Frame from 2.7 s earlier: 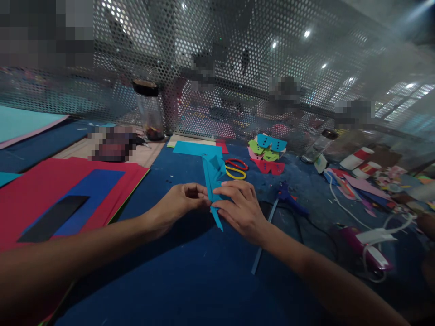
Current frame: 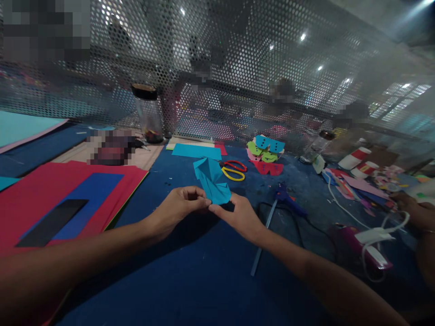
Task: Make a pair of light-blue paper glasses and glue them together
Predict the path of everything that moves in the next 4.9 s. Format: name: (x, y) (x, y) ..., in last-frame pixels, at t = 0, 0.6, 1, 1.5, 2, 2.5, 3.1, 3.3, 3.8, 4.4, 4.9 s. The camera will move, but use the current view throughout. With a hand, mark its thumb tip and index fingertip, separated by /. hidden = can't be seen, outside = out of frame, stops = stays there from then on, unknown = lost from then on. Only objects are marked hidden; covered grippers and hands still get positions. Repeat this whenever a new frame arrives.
left hand: (215, 201)/(208, 203) (215, 196)/(207, 204) (215, 197)/(207, 202) (216, 197)/(206, 203) (215, 198)/(207, 203) (214, 196)/(205, 201) (214, 196)/(205, 200) (215, 195)/(205, 201) (189, 161)/(199, 173) (206, 180)/(199, 185) (205, 180)/(200, 189)

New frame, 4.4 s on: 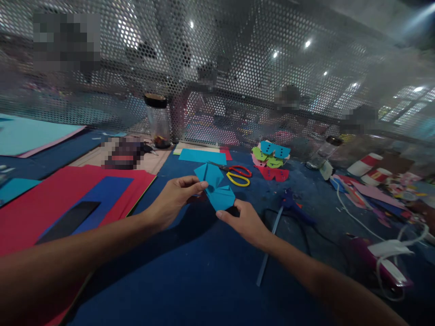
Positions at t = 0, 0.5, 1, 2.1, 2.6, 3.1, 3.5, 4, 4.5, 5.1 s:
light-blue paper glasses: (215, 187) (214, 187) (215, 188) (221, 208) (223, 231) (221, 243) (219, 240) (217, 238) (217, 235) (220, 213)
left hand: (212, 185)/(205, 190) (211, 185)/(206, 194) (214, 188)/(208, 193) (219, 208)/(207, 210) (223, 230)/(212, 229) (222, 234)/(213, 237) (224, 229)/(215, 233) (222, 226)/(213, 229) (220, 222)/(212, 227) (219, 206)/(210, 211)
right hand: (216, 212)/(214, 208) (217, 212)/(213, 206) (217, 212)/(214, 204) (230, 193)/(229, 186) (226, 199)/(228, 204) (222, 206)/(224, 211) (220, 207)/(225, 215) (221, 203)/(226, 219) (223, 200)/(229, 215) (234, 188)/(238, 210)

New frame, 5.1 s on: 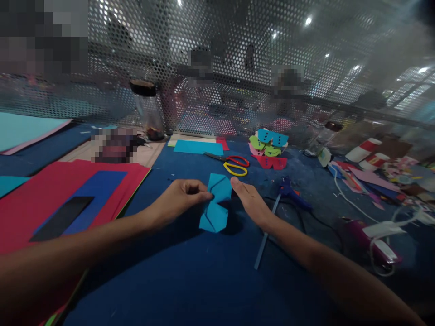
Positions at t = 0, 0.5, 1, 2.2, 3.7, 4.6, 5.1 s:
light-blue paper glasses: (216, 203) (210, 180) (206, 170) (210, 183) (212, 186) (214, 191) (218, 189)
left hand: (216, 196)/(206, 201) (207, 177)/(199, 185) (205, 173)/(199, 179) (201, 176)/(204, 168) (201, 175)/(200, 176) (202, 181)/(199, 184) (205, 191)/(206, 192)
right hand: (229, 177)/(234, 199) (210, 202)/(213, 213) (230, 178)/(220, 199) (231, 180)/(230, 178) (231, 180)/(230, 187) (230, 180)/(230, 189) (232, 178)/(227, 178)

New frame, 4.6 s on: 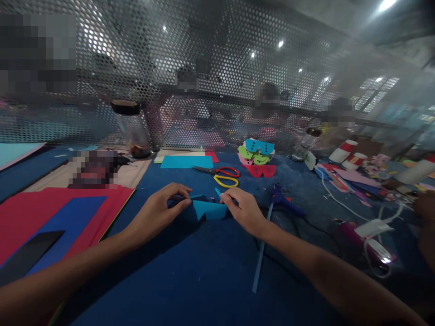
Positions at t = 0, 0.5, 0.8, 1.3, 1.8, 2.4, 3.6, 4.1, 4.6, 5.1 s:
light-blue paper glasses: (206, 207) (209, 205) (210, 210) (207, 208) (202, 206) (194, 198) (200, 199) stops
left hand: (192, 198)/(189, 201) (196, 209)/(197, 210) (197, 212)/(198, 213) (192, 207)/(198, 208) (189, 209)/(200, 208) (196, 215)/(199, 216) (199, 216)/(202, 222) (200, 218)/(201, 223) (202, 218)/(203, 224) (200, 217)/(201, 221)
right hand: (222, 194)/(222, 204) (223, 192)/(218, 192) (220, 190)/(214, 202) (221, 191)/(219, 197) (218, 196)/(217, 201) (212, 205)/(215, 202) (204, 220)/(207, 220) (204, 221)/(207, 220) (203, 221)/(208, 221) (205, 216)/(208, 217)

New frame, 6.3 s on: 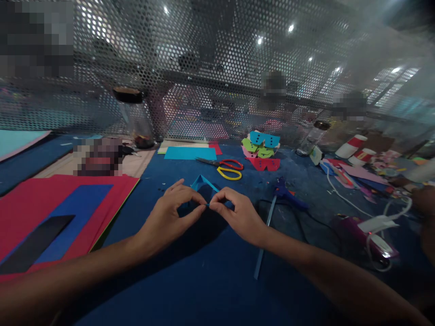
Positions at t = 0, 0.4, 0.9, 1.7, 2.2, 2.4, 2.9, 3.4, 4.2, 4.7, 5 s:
light-blue paper glasses: (202, 187) (201, 189) (201, 188) (203, 188) (201, 195) (199, 199) (204, 203) (207, 205) (211, 210) (212, 211) (212, 213)
left hand: (205, 205)/(205, 207) (202, 203)/(202, 206) (204, 206)/(204, 208) (203, 207)/(205, 208) (190, 191)/(203, 194) (185, 188)/(202, 195) (187, 188)/(197, 191) (188, 193)/(199, 196) (190, 199)/(203, 204) stops
right hand: (210, 203)/(212, 206) (214, 203)/(213, 202) (212, 206)/(208, 202) (210, 209)/(208, 206) (214, 205)/(210, 204) (216, 200)/(213, 200) (223, 189)/(219, 191) (224, 190)/(220, 193) (223, 190)/(221, 192) (223, 191)/(220, 193) (222, 193)/(218, 195)

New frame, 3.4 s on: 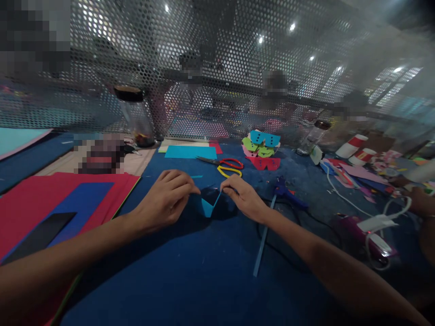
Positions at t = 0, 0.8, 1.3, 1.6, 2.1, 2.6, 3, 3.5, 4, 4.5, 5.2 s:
light-blue paper glasses: (207, 204) (211, 208) (212, 210) (212, 211) (212, 213) (212, 216) (214, 218) (214, 216) (215, 212) (224, 232) (226, 231)
left hand: (188, 191)/(200, 195) (190, 198)/(203, 202) (192, 200)/(204, 205) (192, 200)/(204, 204) (193, 201)/(205, 206) (194, 202)/(204, 207) (195, 205)/(206, 209) (194, 203)/(206, 207) (194, 201)/(206, 204) (200, 222)/(217, 226) (205, 221)/(219, 225)
right hand: (224, 189)/(220, 191) (224, 189)/(221, 191) (223, 189)/(220, 191) (222, 191)/(219, 193) (222, 193)/(220, 195) (228, 198)/(224, 199) (229, 198)/(230, 203) (230, 196)/(226, 201) (232, 185)/(225, 182) (219, 187)/(215, 184) (215, 200)/(216, 201)

